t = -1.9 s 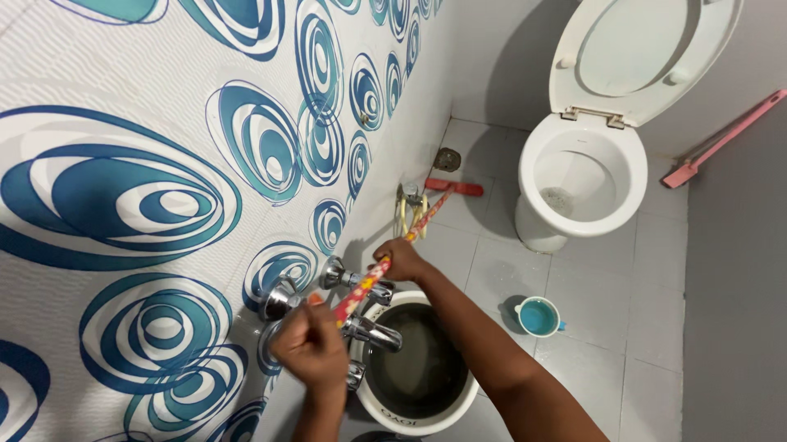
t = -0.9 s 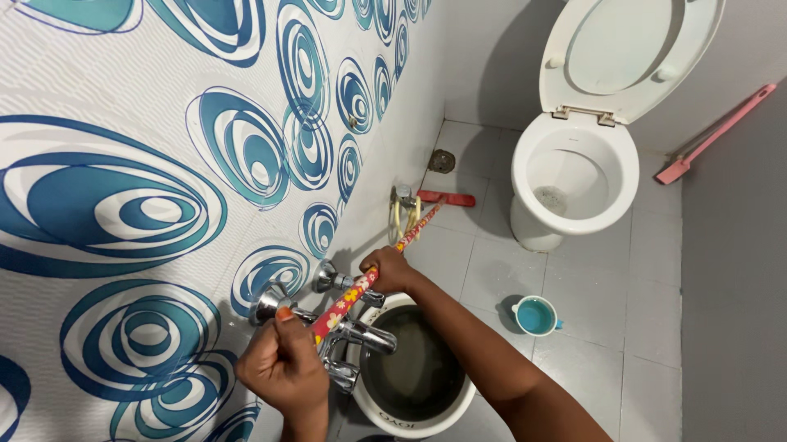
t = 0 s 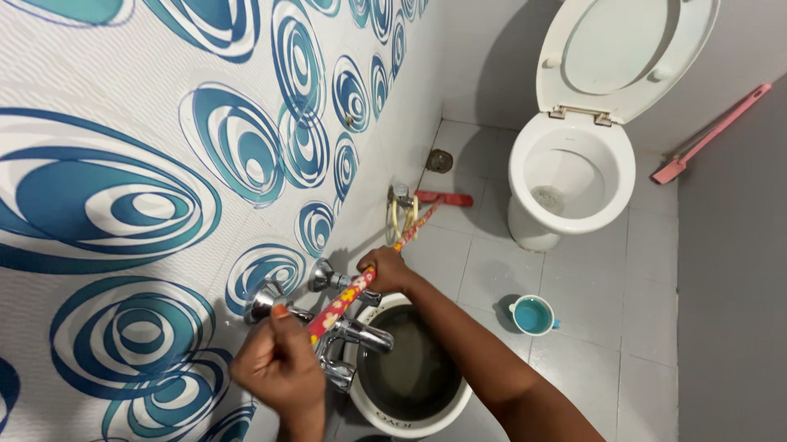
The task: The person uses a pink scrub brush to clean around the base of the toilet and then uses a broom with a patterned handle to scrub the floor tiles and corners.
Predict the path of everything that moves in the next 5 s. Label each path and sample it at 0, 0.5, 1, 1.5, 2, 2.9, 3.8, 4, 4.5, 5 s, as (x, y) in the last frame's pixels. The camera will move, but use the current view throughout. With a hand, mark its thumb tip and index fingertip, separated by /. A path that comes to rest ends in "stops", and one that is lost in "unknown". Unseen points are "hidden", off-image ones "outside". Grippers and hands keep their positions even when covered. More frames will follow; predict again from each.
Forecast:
red broom with floral handle: (400, 243) (406, 229) (406, 247) (410, 231) (410, 244) (430, 255) (463, 181) (463, 166) (462, 158) (473, 156)
left hand: (282, 311)/(302, 344) (318, 303)/(333, 334) (292, 314)/(310, 347) (339, 304)/(349, 332) (315, 311)/(327, 346) (345, 317)/(344, 323) (406, 217)/(413, 253) (411, 203)/(416, 240) (441, 199)/(438, 225) (385, 166)/(395, 203)
right hand: (359, 282)/(370, 275) (372, 265)/(388, 257) (369, 285)/(376, 277) (383, 267)/(392, 257) (372, 277)/(382, 270) (370, 266)/(396, 269) (407, 218)/(435, 217) (410, 207)/(435, 204) (421, 199)/(442, 193) (405, 193)/(437, 196)

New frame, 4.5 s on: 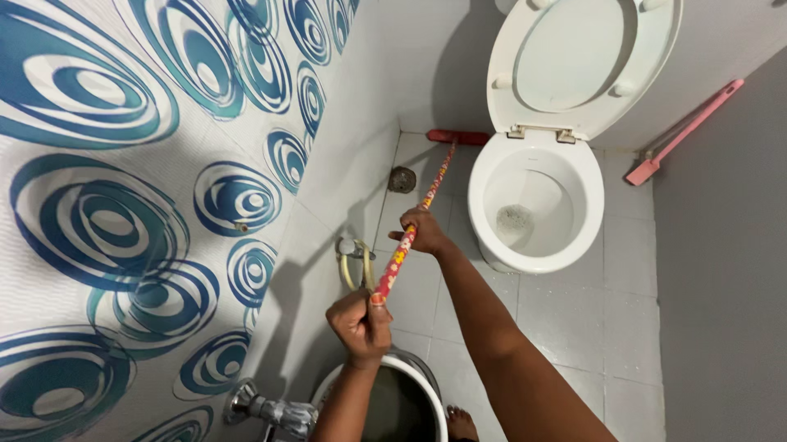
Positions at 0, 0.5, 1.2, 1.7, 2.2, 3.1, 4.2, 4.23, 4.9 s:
red broom with floral handle: (423, 206) (424, 221) (438, 196) (421, 215) (403, 200) (387, 210) (388, 208) (387, 208) (379, 214)
left hand: (379, 292)/(382, 315) (282, 300)/(308, 326) (389, 264)/(385, 289) (302, 281)/(324, 305) (309, 280)/(322, 305) (282, 297)/(301, 326) (314, 301)/(317, 335) (313, 303)/(317, 336) (269, 318)/(294, 341)
right hand: (392, 237)/(414, 230) (365, 247)/(401, 247) (400, 223)/(426, 222) (369, 248)/(402, 244) (366, 236)/(392, 230) (356, 252)/(369, 246) (364, 247)/(383, 239) (363, 248)/(383, 240) (350, 256)/(361, 250)

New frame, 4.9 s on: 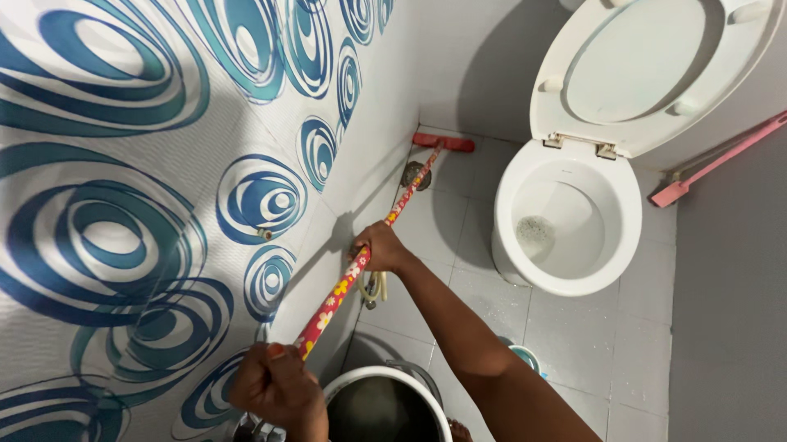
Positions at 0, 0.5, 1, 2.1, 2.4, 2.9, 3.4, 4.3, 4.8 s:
red broom with floral handle: (390, 220) (386, 222) (389, 223) (394, 216) (398, 220) (407, 221) (404, 231) stops
left hand: (270, 337)/(295, 361) (278, 342)/(292, 369) (278, 350)/(301, 378) (321, 340)/(327, 369) (313, 348)/(319, 373) (341, 348)/(340, 379) (313, 348)/(318, 375) (333, 345)/(332, 375) (337, 353)/(340, 381)
right hand: (350, 259)/(363, 254) (347, 261)/(364, 255) (355, 263)/(372, 256) (361, 255)/(384, 247) (360, 257)/(384, 248) (373, 259)/(393, 251) (363, 266)/(385, 258) (367, 265)/(387, 254) (370, 268)/(387, 259)

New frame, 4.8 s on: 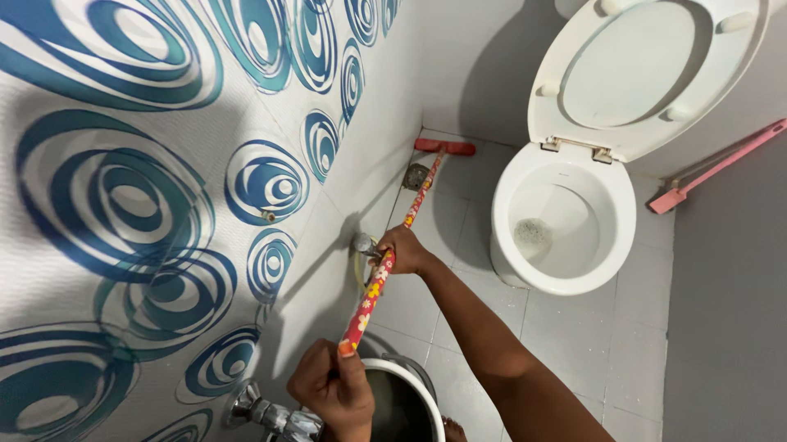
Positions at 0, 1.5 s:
left hand: (344, 339)/(345, 367) (360, 330)/(353, 357)

